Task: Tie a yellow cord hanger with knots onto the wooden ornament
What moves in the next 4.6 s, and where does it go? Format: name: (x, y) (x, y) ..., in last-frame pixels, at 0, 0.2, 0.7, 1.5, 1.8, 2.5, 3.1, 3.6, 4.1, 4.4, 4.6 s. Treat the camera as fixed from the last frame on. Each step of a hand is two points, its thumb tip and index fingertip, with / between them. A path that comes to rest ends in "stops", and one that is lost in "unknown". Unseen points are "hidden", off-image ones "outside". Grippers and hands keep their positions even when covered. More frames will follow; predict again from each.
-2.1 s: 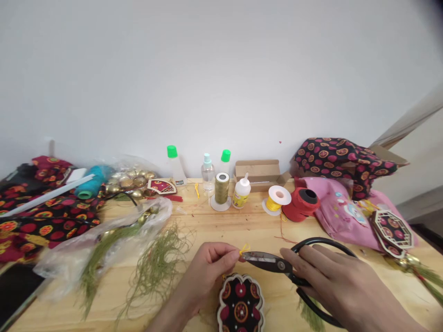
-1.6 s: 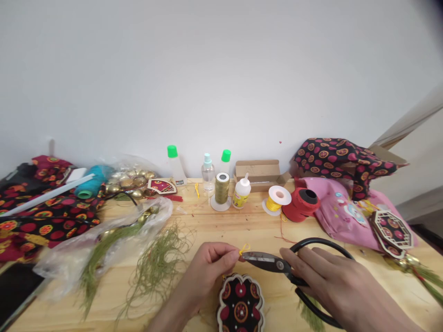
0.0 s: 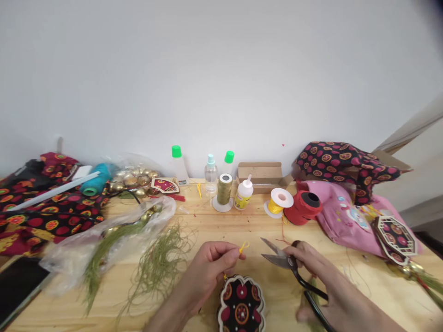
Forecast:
black-handled scissors: (294, 267) (290, 267) (289, 264) (289, 260) (289, 262) (293, 262) (296, 265) (293, 264) (297, 263) (293, 262) (313, 252)
yellow hanger cord: (242, 249) (244, 251) (247, 252) (246, 253) (245, 255) (248, 260) (248, 259) (247, 260) (248, 257) (249, 257) (252, 259)
left hand: (237, 250)/(244, 258) (240, 253)/(246, 261) (241, 255)/(246, 261) (245, 255)/(249, 267) (243, 257)/(249, 263) (249, 263)/(253, 273) (248, 260)/(252, 269) (248, 261)/(252, 272) (247, 260)/(249, 269) (249, 261)/(251, 269) (253, 262)/(253, 271)
right hand: (296, 294)/(286, 252) (291, 273)/(281, 248) (291, 269)/(279, 247) (295, 262)/(279, 242) (298, 262)/(281, 242) (308, 267)/(282, 245) (305, 266)/(287, 246) (306, 265)/(285, 244) (304, 264)/(288, 245) (309, 272)/(288, 250) (284, 265)/(271, 250)

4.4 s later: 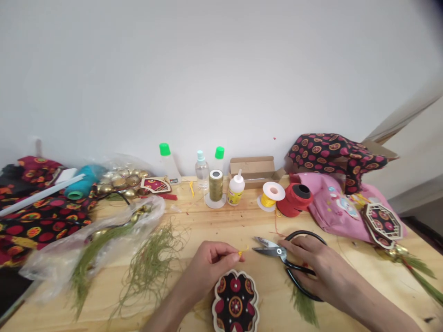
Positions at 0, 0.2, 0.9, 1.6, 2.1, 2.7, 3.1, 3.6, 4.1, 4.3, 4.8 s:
black-handled scissors: (285, 255) (305, 245) stops
scalloped wooden ornament with patterned fabric: (235, 303) (237, 304) (242, 315) (246, 316) (247, 317) (248, 315) (248, 314) (253, 316) stops
yellow hanger cord: (241, 253) (244, 254) (249, 270) (253, 269) (254, 270) (254, 264) (256, 264) (254, 266) (254, 260) stops
left hand: (241, 256)/(244, 263) (245, 257)/(246, 266) (249, 272)/(247, 288) (251, 272)/(252, 286) (251, 269)/(257, 278) (254, 266)/(258, 270) (256, 265)/(258, 274) (254, 264)/(255, 271) (254, 264)/(256, 264) (254, 263)/(255, 262) (257, 263)/(256, 263)
right hand: (301, 263)/(281, 243) (275, 258)/(262, 244) (258, 269)/(247, 272) (261, 267)/(252, 270) (263, 262)/(255, 270) (260, 258)/(256, 263) (258, 261)/(256, 263) (259, 265)/(254, 265) (260, 259)/(257, 261) stops

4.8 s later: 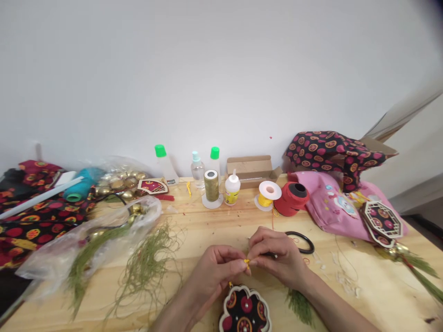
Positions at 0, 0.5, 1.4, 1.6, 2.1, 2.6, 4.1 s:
scalloped wooden ornament with patterned fabric: (244, 314) (244, 319) (247, 324) (249, 326) (250, 325) (247, 316) (247, 314)
yellow hanger cord: (246, 261) (246, 261) (246, 259) (243, 254) (244, 252) (246, 249) (245, 245)
left hand: (249, 263)/(248, 263) (245, 260)/(246, 263) (244, 259)/(242, 265) (239, 254)/(235, 261) (241, 254)/(237, 262) (244, 250)/(244, 256) (244, 250)/(244, 256)
right hand: (253, 262)/(249, 262) (252, 264)/(245, 260) (257, 257)/(252, 257) (254, 257)/(250, 257) (251, 254)/(249, 257) (252, 251)/(252, 255) (252, 251)/(250, 255)

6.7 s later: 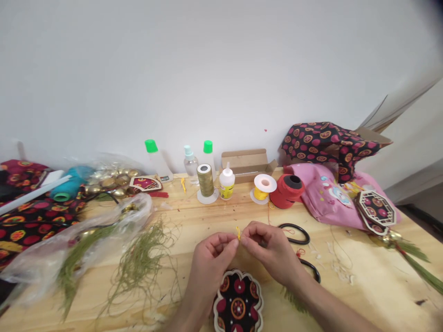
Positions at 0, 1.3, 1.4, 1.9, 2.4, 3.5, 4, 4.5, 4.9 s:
scalloped wooden ornament with patterned fabric: (237, 303) (243, 312) (243, 311) (243, 310) (242, 309) (236, 304) (237, 304) (239, 306) (240, 307)
left hand: (237, 241)/(239, 242) (235, 244)/(230, 254) (236, 246)/(232, 255) (239, 247)/(240, 250) (240, 246)/(241, 249) (235, 240)/(234, 244) (237, 242)/(236, 243) (239, 244)/(238, 248) (239, 245)/(239, 251)
right hand: (244, 239)/(244, 245) (244, 245)/(241, 246) (244, 246)/(241, 247) (246, 245)/(247, 250) (245, 242)/(244, 246) (246, 247)/(235, 243) (244, 242)/(242, 245) (241, 238)/(244, 249) (243, 240)/(245, 247)

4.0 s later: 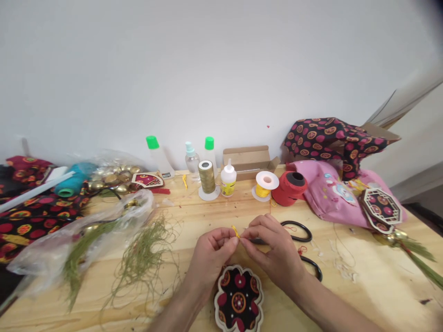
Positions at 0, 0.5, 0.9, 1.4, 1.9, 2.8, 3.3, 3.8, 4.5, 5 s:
scalloped wooden ornament with patterned fabric: (238, 300) (240, 302) (240, 303) (239, 301) (242, 305) (240, 303) (231, 290) (238, 295) (245, 303) (244, 303)
left hand: (239, 238)/(237, 239) (240, 241)/(239, 245) (240, 241)/(240, 247) (240, 241)/(240, 243) (243, 244)/(241, 251) (240, 240)/(239, 243) (239, 243)/(243, 241) (241, 238)/(244, 237) (238, 235)/(237, 248) (237, 237)/(235, 251)
right hand: (245, 239)/(243, 241) (242, 235)/(245, 245) (244, 236)/(247, 244) (246, 237)/(245, 245) (247, 237)/(246, 248) (247, 236)/(244, 243) (243, 233)/(246, 243) (249, 228)/(243, 227) (246, 233)/(240, 241) (244, 232)/(243, 242)

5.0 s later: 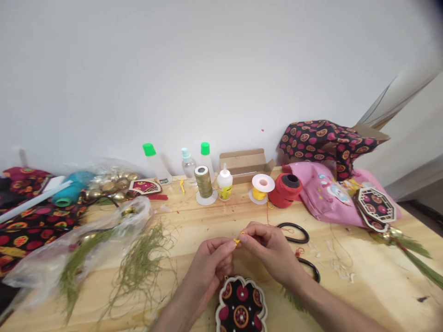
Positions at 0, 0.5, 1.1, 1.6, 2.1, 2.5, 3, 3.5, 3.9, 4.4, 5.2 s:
scalloped wooden ornament with patterned fabric: (241, 308) (241, 307) (239, 306) (238, 307) (237, 308) (238, 305) (239, 299) (237, 298) (240, 297) (233, 293) (235, 293)
left hand: (234, 241)/(232, 256) (233, 242)/(230, 257) (237, 244)/(239, 255) (234, 245)/(236, 255) (236, 249)/(239, 256) (233, 246)/(235, 255) (230, 246)/(228, 257) (233, 246)/(234, 256) (235, 248)/(236, 254) (237, 245)/(237, 252) (235, 247)/(236, 245)
right hand: (240, 236)/(240, 246) (240, 236)/(240, 248) (242, 240)/(246, 247) (241, 245)/(244, 253) (245, 247)/(248, 253) (241, 242)/(245, 251) (239, 241)/(242, 251) (239, 246)/(245, 253) (241, 246)/(246, 253) (240, 244)/(240, 242) (241, 244)/(235, 248)

